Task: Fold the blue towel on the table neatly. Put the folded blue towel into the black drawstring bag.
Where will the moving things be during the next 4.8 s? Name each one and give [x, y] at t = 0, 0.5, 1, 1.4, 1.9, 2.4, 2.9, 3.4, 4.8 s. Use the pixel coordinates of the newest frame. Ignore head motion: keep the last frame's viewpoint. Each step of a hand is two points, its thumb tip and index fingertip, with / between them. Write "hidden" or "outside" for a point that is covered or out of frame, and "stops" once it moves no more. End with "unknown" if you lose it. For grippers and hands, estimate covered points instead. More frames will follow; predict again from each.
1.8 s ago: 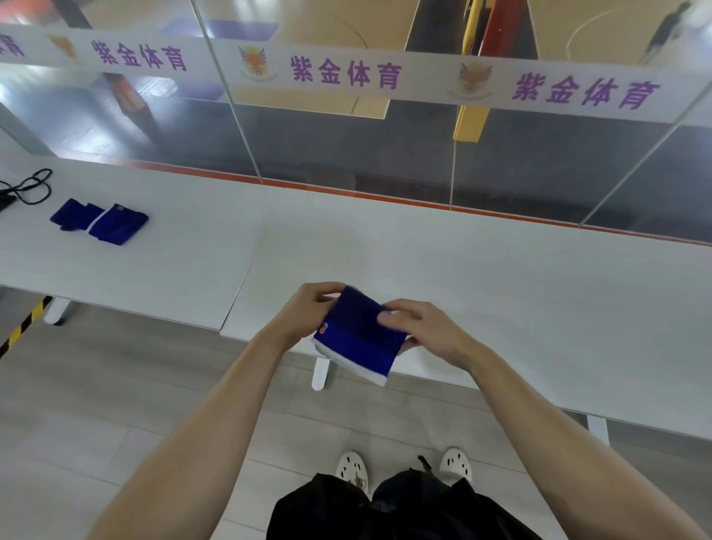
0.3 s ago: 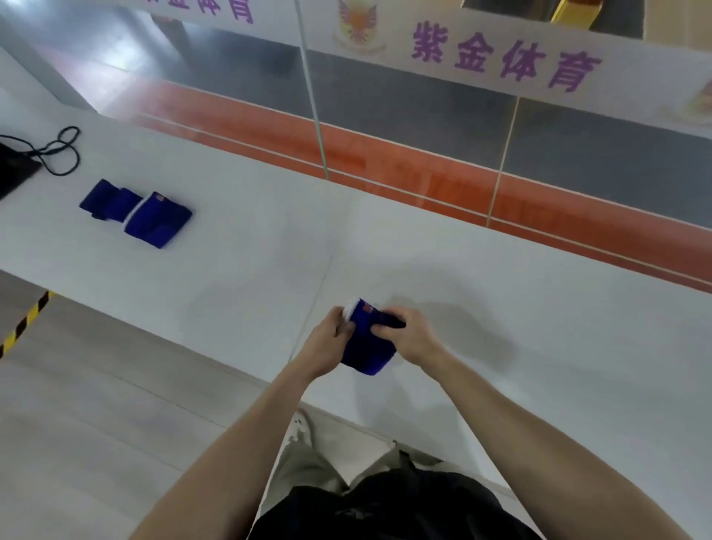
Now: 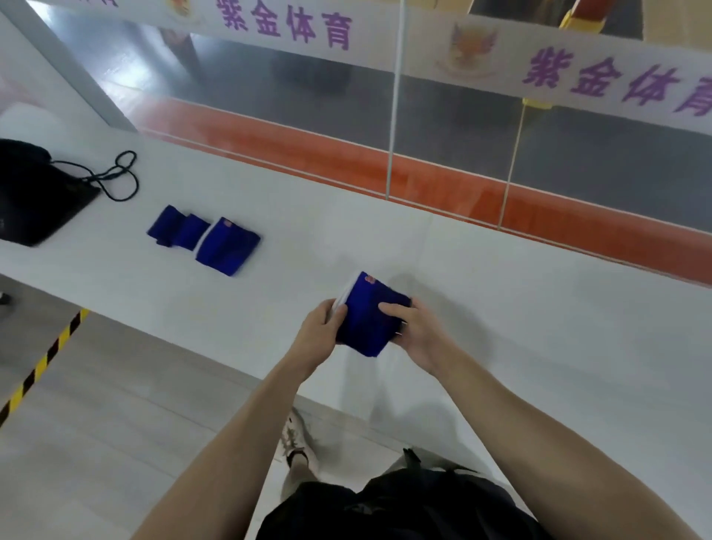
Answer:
blue towel with white edge: [370, 314] [265, 270] [283, 271] [281, 267] [274, 259] [277, 264] [274, 258] stops
black drawstring bag: [36, 191] [36, 191] [36, 191] [36, 191] [36, 191] [36, 191] [36, 191] [36, 191] [50, 222]
left hand: [341, 304]/[348, 307] [214, 266]/[226, 269] [206, 276]/[226, 256] [221, 277]/[239, 255] [264, 288]/[304, 235] [264, 291]/[307, 249] [192, 223]/[205, 210] outside [43, 249]/[37, 250]
right hand: [377, 310]/[382, 299] [266, 277]/[280, 263] [255, 283]/[275, 261] [258, 286]/[273, 254] [282, 294]/[310, 283] [285, 294]/[301, 276] [232, 238]/[243, 245] [62, 201]/[83, 200] [100, 219]/[128, 224]

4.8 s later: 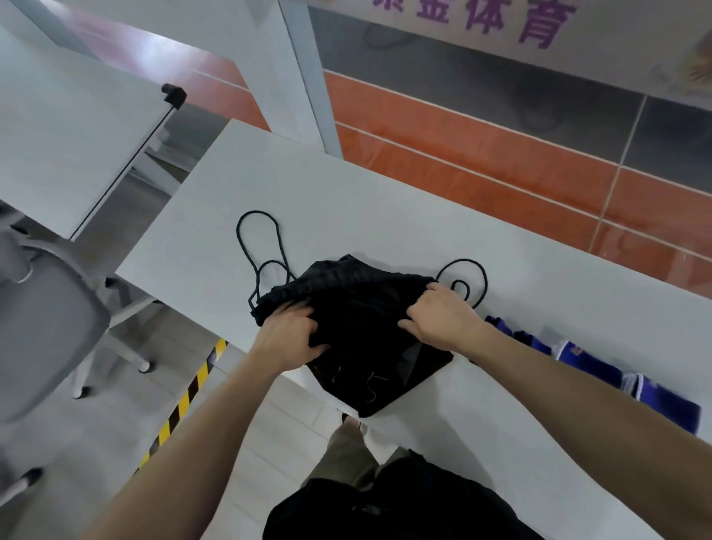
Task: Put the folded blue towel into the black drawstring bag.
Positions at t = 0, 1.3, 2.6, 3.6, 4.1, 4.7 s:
small folded blue cloth: [498, 326] [488, 343] [339, 283] [342, 275] [383, 290] [365, 298]
small folded blue cloth: [533, 343] [525, 357] [444, 291] [369, 298] [438, 287] [414, 309]
black drawstring bag: [358, 330] [381, 326] stops
left hand: [328, 347]/[312, 341] [496, 338]/[477, 304] [357, 287]/[345, 278] [345, 277]/[344, 263] [388, 301]/[392, 275] [359, 311]/[372, 283]
right hand: [399, 319]/[420, 320] [517, 366]/[533, 333] [445, 296]/[460, 282] [378, 277]/[382, 267] [446, 292]/[460, 286] [431, 324]/[437, 313]

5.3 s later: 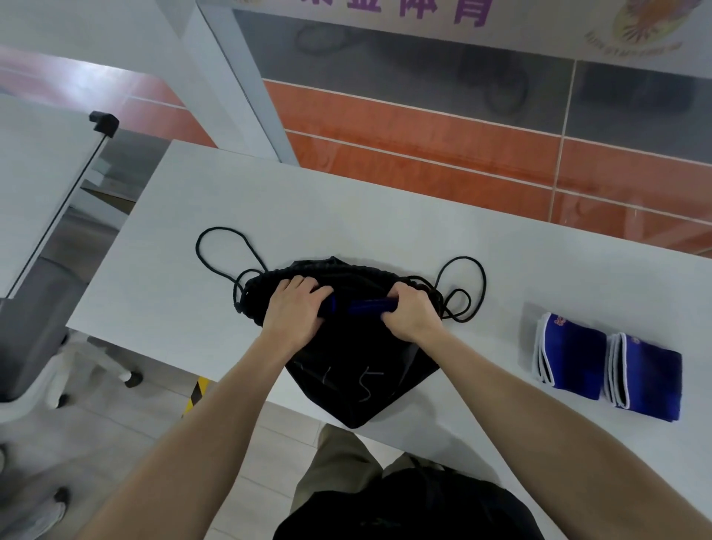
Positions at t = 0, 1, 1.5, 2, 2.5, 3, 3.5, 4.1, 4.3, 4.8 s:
blue towel with white edge: [645, 376] [645, 376] [645, 376] [645, 376] [645, 376] [586, 381] [576, 376] [586, 344] [562, 325] [415, 280]
blue towel with white edge: [571, 355] [571, 355] [571, 355] [555, 355] [578, 346] [593, 373] [584, 370] [575, 361] [552, 343] [416, 270]
small folded blue cloth: [328, 305] [313, 295] [313, 295] [313, 295] [313, 295] [313, 295] [313, 295] [313, 295] [313, 295] hidden
left hand: [324, 320]/[329, 288] [355, 312]/[377, 288] [515, 315]/[495, 314] [543, 361]/[527, 348] [569, 350]/[559, 329] [573, 378]/[551, 366] [558, 366]/[544, 361] [563, 351]/[561, 333] [541, 327]/[534, 307] [390, 280]/[383, 274]
right hand: [386, 315]/[389, 302] [423, 326]/[419, 316] [624, 389]/[630, 378] [597, 410]/[618, 390] [613, 368]/[610, 358] [607, 386]/[614, 397] [601, 382]/[610, 386] [586, 366]/[584, 340] [570, 340]/[567, 318] [415, 276]/[425, 260]

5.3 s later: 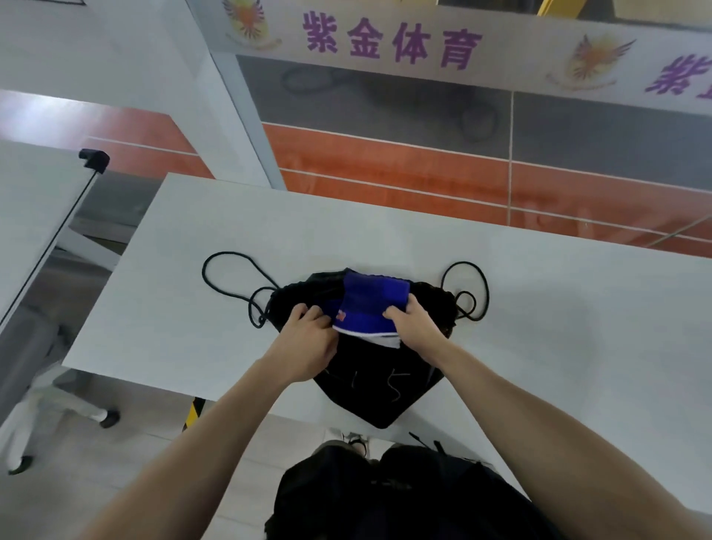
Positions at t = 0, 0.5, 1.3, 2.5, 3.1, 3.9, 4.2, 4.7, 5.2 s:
blue towel with white edge: [372, 313] [369, 333] [373, 353] [380, 338] [369, 344] [367, 369] [374, 372] [380, 366] [402, 349]
blue towel with white edge: [372, 306] [374, 341] [374, 359] [387, 328] [374, 331] [367, 366] [374, 370] [378, 364] [394, 346]
black drawstring bag: [365, 347] [366, 349] [366, 350] [363, 354] [362, 353] [350, 360] [350, 362] [360, 356] [374, 351]
left hand: [331, 342]/[326, 348] [317, 323]/[334, 315] [330, 337]/[336, 312] [326, 391]/[345, 333] [318, 371]/[328, 365] [350, 396]/[341, 386] [344, 362]/[363, 334] [363, 383]/[379, 347] [398, 386]/[426, 350]
right hand: [384, 310]/[387, 298] [390, 336]/[388, 320] [387, 350]/[388, 339] [402, 331]/[399, 333] [392, 334]/[396, 345] [369, 360]/[394, 369] [381, 332]/[387, 318] [384, 320]/[395, 305] [454, 355]/[456, 363]

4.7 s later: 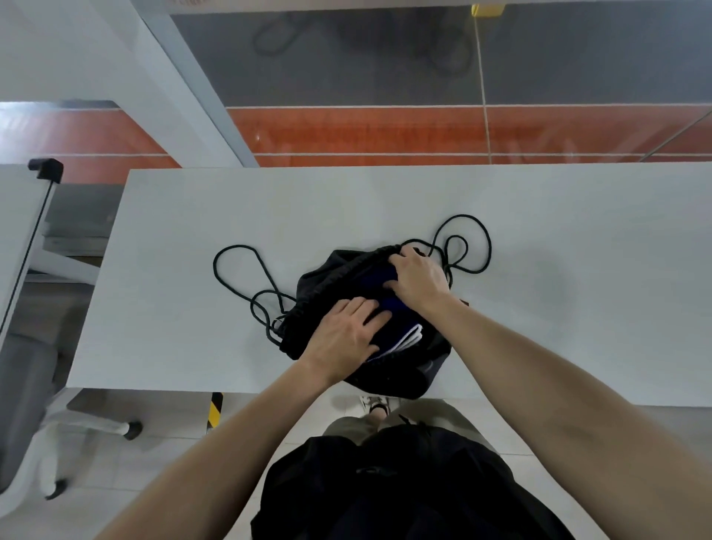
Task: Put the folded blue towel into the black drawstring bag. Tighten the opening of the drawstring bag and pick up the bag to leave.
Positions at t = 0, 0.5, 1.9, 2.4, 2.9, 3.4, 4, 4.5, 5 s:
blue towel with white edge: [389, 325] [400, 306] hidden hidden hidden hidden hidden hidden hidden
blue towel with white edge: [387, 325] [399, 306] hidden hidden hidden hidden hidden hidden hidden
black drawstring bag: [367, 321] [378, 314] [457, 300] [480, 306] [458, 299] [466, 301] [507, 318] [505, 321] [512, 326]
left hand: [374, 347]/[384, 308] [410, 344]/[432, 303] [369, 319]/[362, 311] [375, 230]/[321, 265] [269, 252]/[263, 293] [375, 300]/[366, 299] [524, 196]/[466, 239] [508, 259]/[462, 241] [466, 259]/[480, 251]
right hand: [385, 282]/[394, 265] [461, 303]/[464, 311] [550, 293]/[552, 283] [605, 227]/[637, 259] [675, 299]/[668, 329] [554, 323]/[577, 310] [556, 216]/[582, 243] [611, 252]/[616, 297] [648, 282]/[640, 289]

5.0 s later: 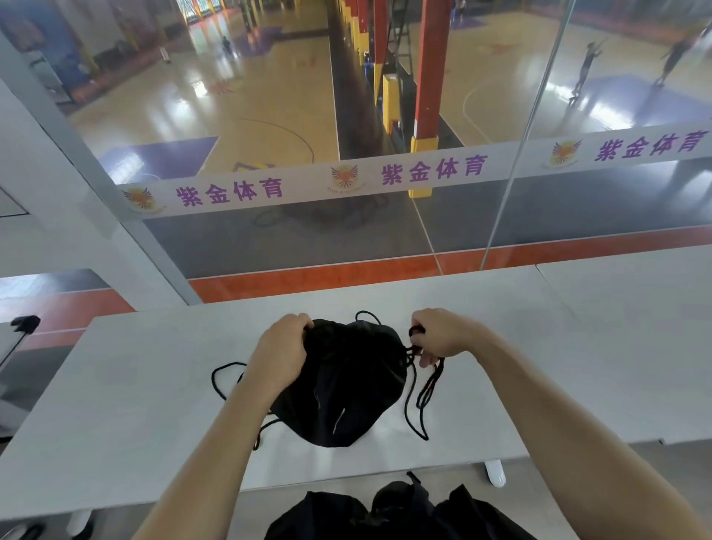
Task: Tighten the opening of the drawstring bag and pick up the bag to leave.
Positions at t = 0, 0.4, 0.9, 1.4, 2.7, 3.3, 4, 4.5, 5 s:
black drawstring bag: [339, 381] [339, 376] [354, 357] [343, 378] hidden hidden hidden hidden hidden
left hand: [296, 333]/[310, 328] [331, 306]/[309, 322] [272, 281]/[253, 316] [345, 339]/[354, 318] unknown
right hand: [423, 335]/[423, 342] [384, 378]/[405, 387] [410, 281]/[438, 297] [380, 343]/[408, 359] unknown

